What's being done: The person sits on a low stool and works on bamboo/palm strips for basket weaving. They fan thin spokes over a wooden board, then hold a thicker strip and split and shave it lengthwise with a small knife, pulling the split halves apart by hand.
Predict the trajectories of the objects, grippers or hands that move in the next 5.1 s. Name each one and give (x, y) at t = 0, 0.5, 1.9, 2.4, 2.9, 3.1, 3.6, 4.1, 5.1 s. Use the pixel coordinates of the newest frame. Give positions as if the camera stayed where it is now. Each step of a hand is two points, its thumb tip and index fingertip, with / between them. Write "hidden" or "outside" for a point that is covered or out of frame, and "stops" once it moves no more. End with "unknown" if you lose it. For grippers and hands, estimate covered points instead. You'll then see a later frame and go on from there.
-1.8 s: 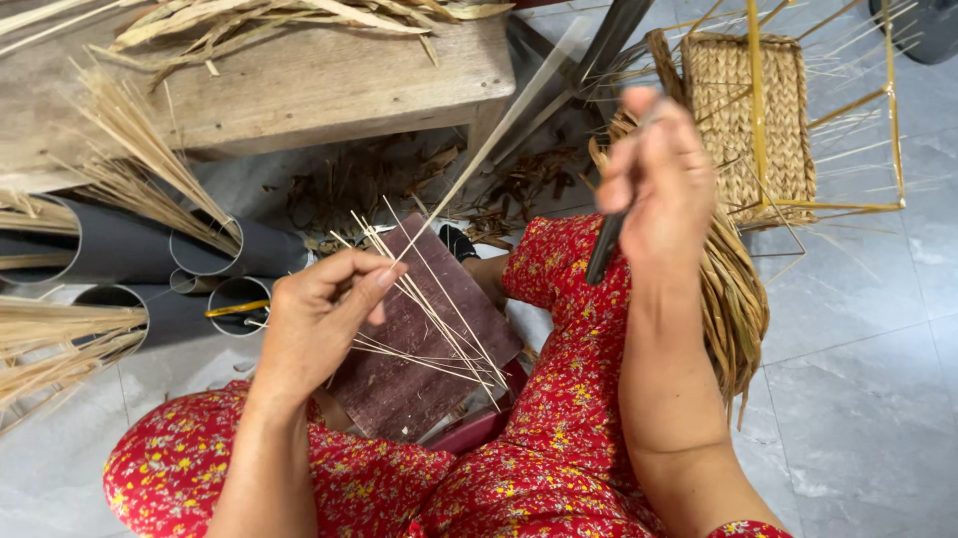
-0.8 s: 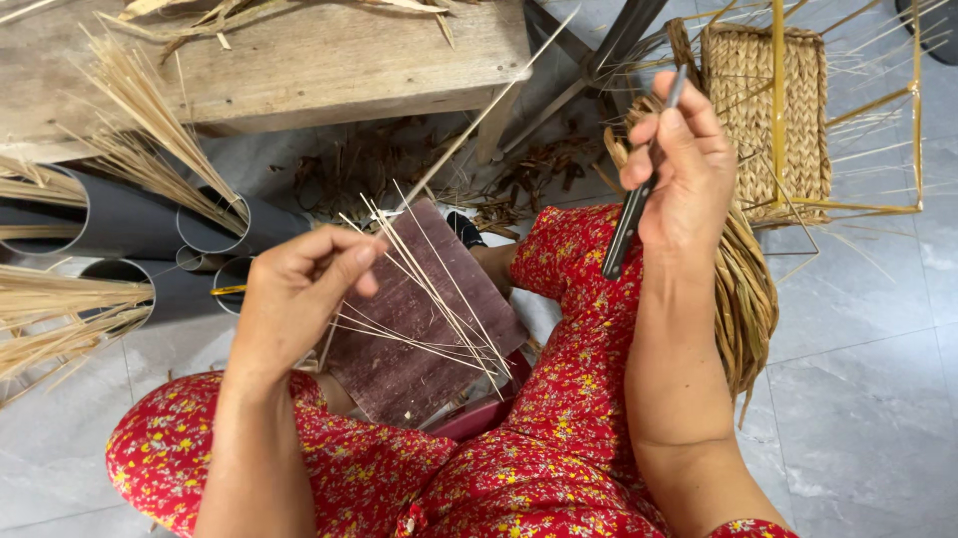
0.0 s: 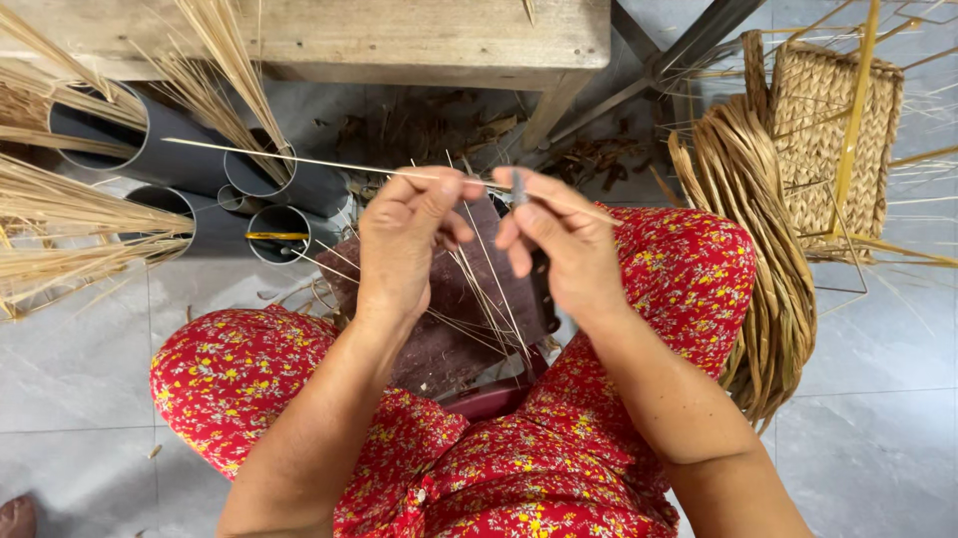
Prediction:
small black-handled knife: (533, 251) (598, 233) (699, 196) (549, 247) (650, 209) (514, 211) (649, 205) (515, 216) (490, 201)
thin bamboo strip: (392, 172) (575, 167) (551, 140) (569, 153) (551, 132) (568, 146) (572, 174) (573, 151) (541, 130)
left hand: (449, 181)/(457, 184) (459, 186)/(462, 163) (439, 218)/(442, 218) (470, 235)/(473, 234) (449, 216)/(453, 217) (463, 229)/(466, 227) (459, 244)/(465, 237) (469, 234)/(477, 232) (442, 228)/(452, 224)
right hand: (523, 206)/(504, 175) (586, 178)/(566, 152) (734, 121)/(732, 92) (534, 200)/(518, 184) (654, 147)/(655, 107) (511, 217)/(494, 185) (661, 142)/(649, 121) (512, 229)/(492, 190) (486, 201)/(468, 173)

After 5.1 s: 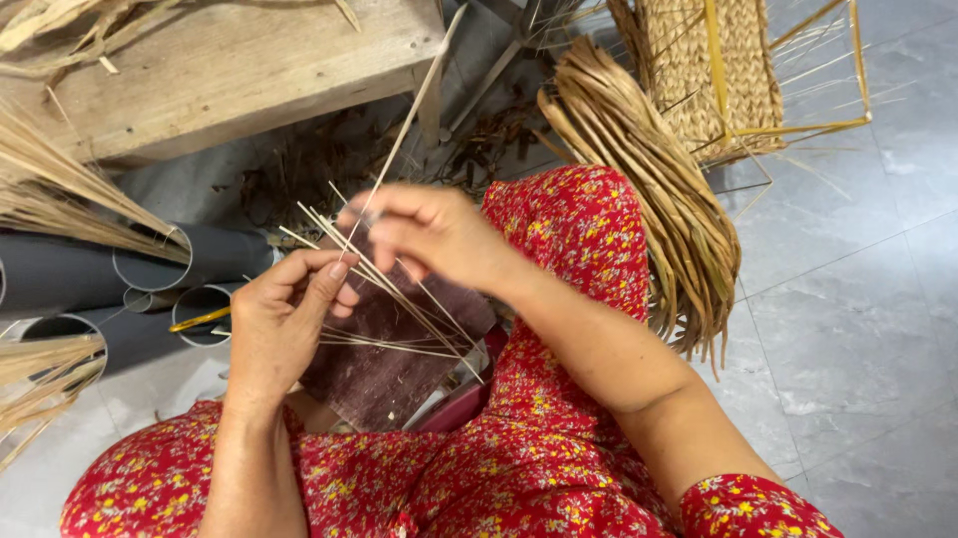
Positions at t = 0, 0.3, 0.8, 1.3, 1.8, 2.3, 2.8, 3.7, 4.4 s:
small black-handled knife: (377, 224) (395, 213) (556, 158) (392, 236) (549, 152) (469, 197) (437, 272) (416, 280) (396, 249)
thin bamboo strip: (401, 138) (412, 127) (440, 170) (430, 133) (383, 147) (427, 199) (383, 263) hidden hidden
thin bamboo strip: hidden hidden hidden hidden hidden (353, 343) (346, 318) (307, 250) (380, 267)
left hand: (340, 267)/(352, 257) (354, 264)/(366, 259) (328, 287)/(339, 284) (364, 273)/(373, 268) (326, 269)/(340, 266) (348, 259)/(341, 247) (288, 275)/(262, 285) (244, 218)/(245, 219) (271, 290)/(229, 304)
right hand: (372, 226)/(345, 204) (393, 215)/(370, 194) (554, 78)/(538, 55) (390, 239)/(369, 230) (550, 64)/(532, 40) (411, 177)/(417, 184) (408, 281)/(417, 264) (356, 280)/(355, 282) (367, 266)/(376, 251)

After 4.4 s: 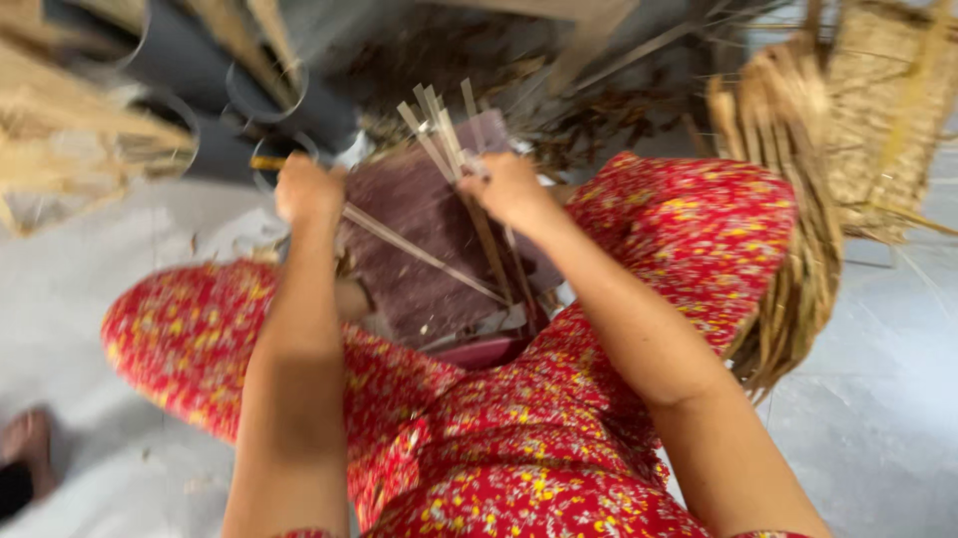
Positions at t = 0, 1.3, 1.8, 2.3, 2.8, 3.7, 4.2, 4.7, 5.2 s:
small black-handled knife: (486, 176) (486, 189) (472, 187) (492, 221) (576, 166) (560, 190) (560, 194) (649, 157) (555, 213)
long flat bamboo strip: (404, 245) (396, 238) (367, 263) (434, 166) (528, 132) (533, 68) (582, 62) (560, 113) (578, 65)
long flat bamboo strip: (409, 244) (402, 237) (373, 264) (433, 148) (529, 139) (512, 52) (550, 43) (557, 62) (514, 55)
left hand: (349, 165)/(306, 162) (344, 180)/(304, 181) (306, 179)/(302, 196) (420, 60)/(418, 48) (487, 166)/(505, 175) (475, 140)/(481, 146) (481, 155)/(482, 162) (447, 178)/(443, 183) (461, 162)/(459, 161)
right hand: (455, 180)/(466, 170) (462, 197)/(458, 185) (446, 195)/(442, 182) (430, 189)/(424, 192) (543, 109)/(526, 114) (573, 111)/(536, 72) (537, 134)/(520, 116) (662, 84)/(647, 60) (521, 161)/(504, 117)

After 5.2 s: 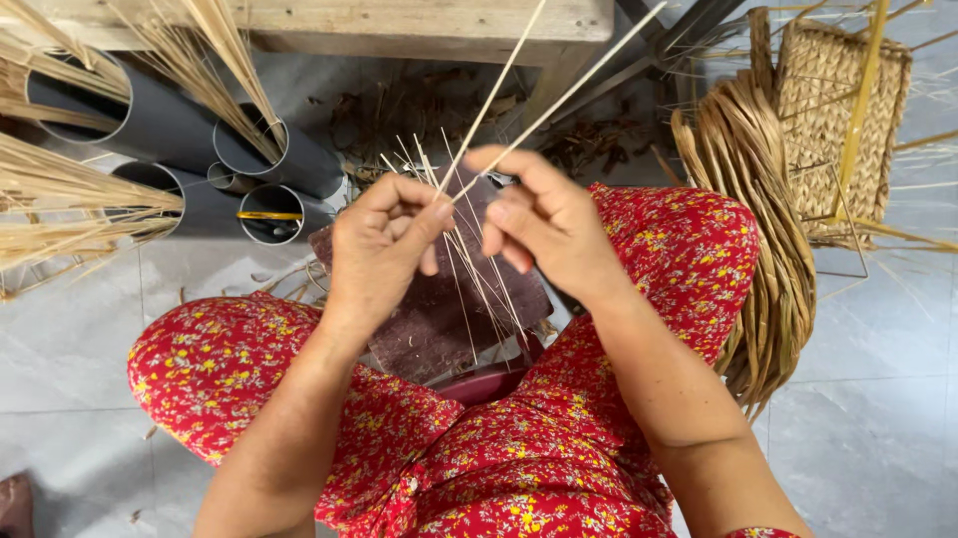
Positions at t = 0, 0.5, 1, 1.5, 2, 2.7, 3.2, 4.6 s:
small black-handled knife: (536, 251) (538, 238) (633, 188) (512, 234) (673, 182) (566, 220) (526, 246) (590, 214)
long flat bamboo strip: (546, 114) (551, 125) (536, 156) (556, 113) (534, 130) (553, 135) (553, 114) (568, 129)
long flat bamboo strip: (486, 105) (507, 116) (518, 117) (516, 110) (512, 109) (486, 117) (486, 107) (495, 122)
left hand: (443, 208)/(441, 206) (446, 211)/(439, 213) (433, 219)/(424, 220) (447, 213)/(447, 217) (421, 212)/(420, 217) (454, 213)/(462, 222) (448, 210)/(455, 204) (434, 217)/(435, 217)
right hand: (500, 204)/(481, 164) (509, 186)/(487, 165) (644, 109)/(629, 88) (482, 207)/(463, 181) (697, 87)/(687, 63) (543, 174)/(516, 147) (492, 203)/(469, 185) (576, 146)/(558, 128)

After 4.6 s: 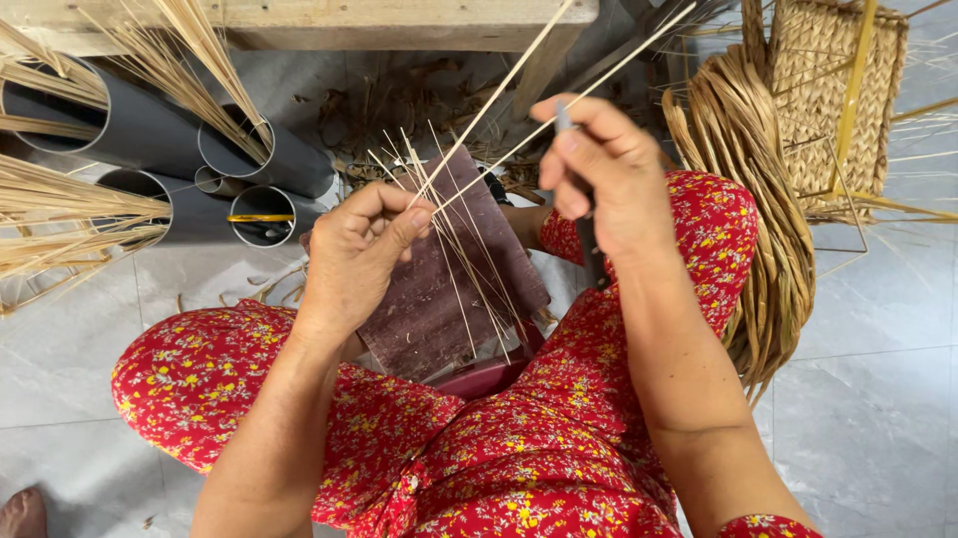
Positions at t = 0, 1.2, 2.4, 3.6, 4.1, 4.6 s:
small black-handled knife: (582, 202) (545, 214) (522, 256) (638, 185) (558, 221) (662, 178)
long flat bamboo strip: (557, 115) (498, 121) (512, 117) (477, 114) (513, 147) (484, 138)
long flat bamboo strip: (482, 112) (323, 97) (416, 196) (359, 193) (389, 185) (359, 189)
left hand: (425, 213)/(426, 212) (443, 188)/(450, 162) (447, 220)/(462, 246) (409, 224)/(427, 245) (430, 237)/(447, 257) (407, 238)/(423, 252)
right hand: (565, 133)/(546, 114) (559, 144)/(541, 110) (476, 216)/(452, 200) (648, 103)/(644, 49) (525, 162)/(502, 145) (675, 84)/(659, 54)

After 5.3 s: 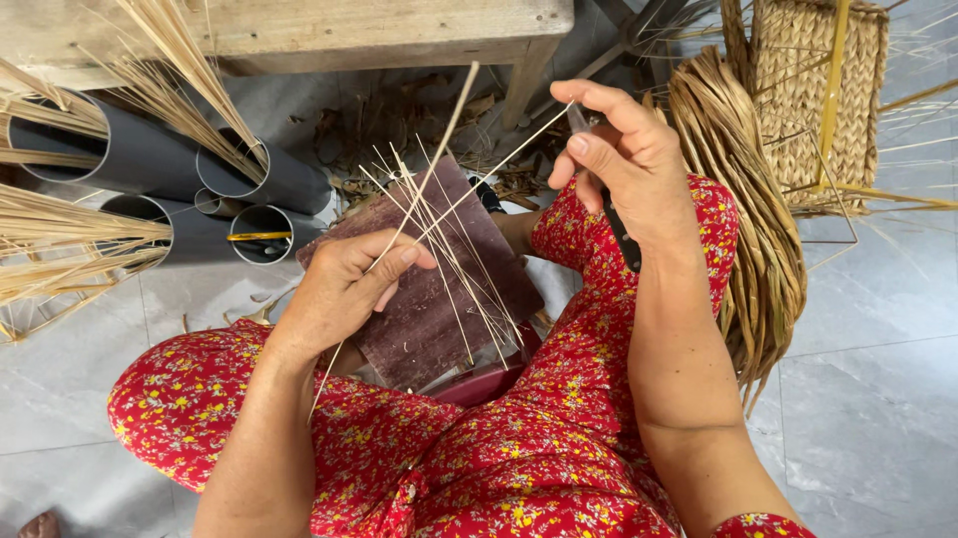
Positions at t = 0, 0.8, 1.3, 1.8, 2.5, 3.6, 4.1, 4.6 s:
small black-handled knife: (605, 191) (596, 188) (596, 188) (590, 165) (585, 174) (614, 174) (524, 212) (535, 221)
long flat bamboo strip: (491, 173) (490, 162) (490, 170) (482, 172) (493, 179) (512, 213) (434, 332) (418, 260)
long flat bamboo strip: (397, 236) (394, 226) (401, 238) (400, 239) (422, 236) (448, 221) (377, 152) (297, 141)
left hand: (413, 254)/(427, 267) (406, 253)/(423, 266) (412, 258)/(426, 271) (412, 258)/(426, 271) (429, 262)/(447, 273) (452, 274)/(469, 270) (467, 205)/(480, 213) (389, 164)/(408, 161)
right hand: (572, 138)/(561, 91) (562, 158)/(567, 91) (560, 146)/(572, 74) (557, 139)/(560, 93) (550, 143)/(566, 84) (609, 114)/(607, 113) (492, 188)/(490, 184) (499, 164)/(482, 163)

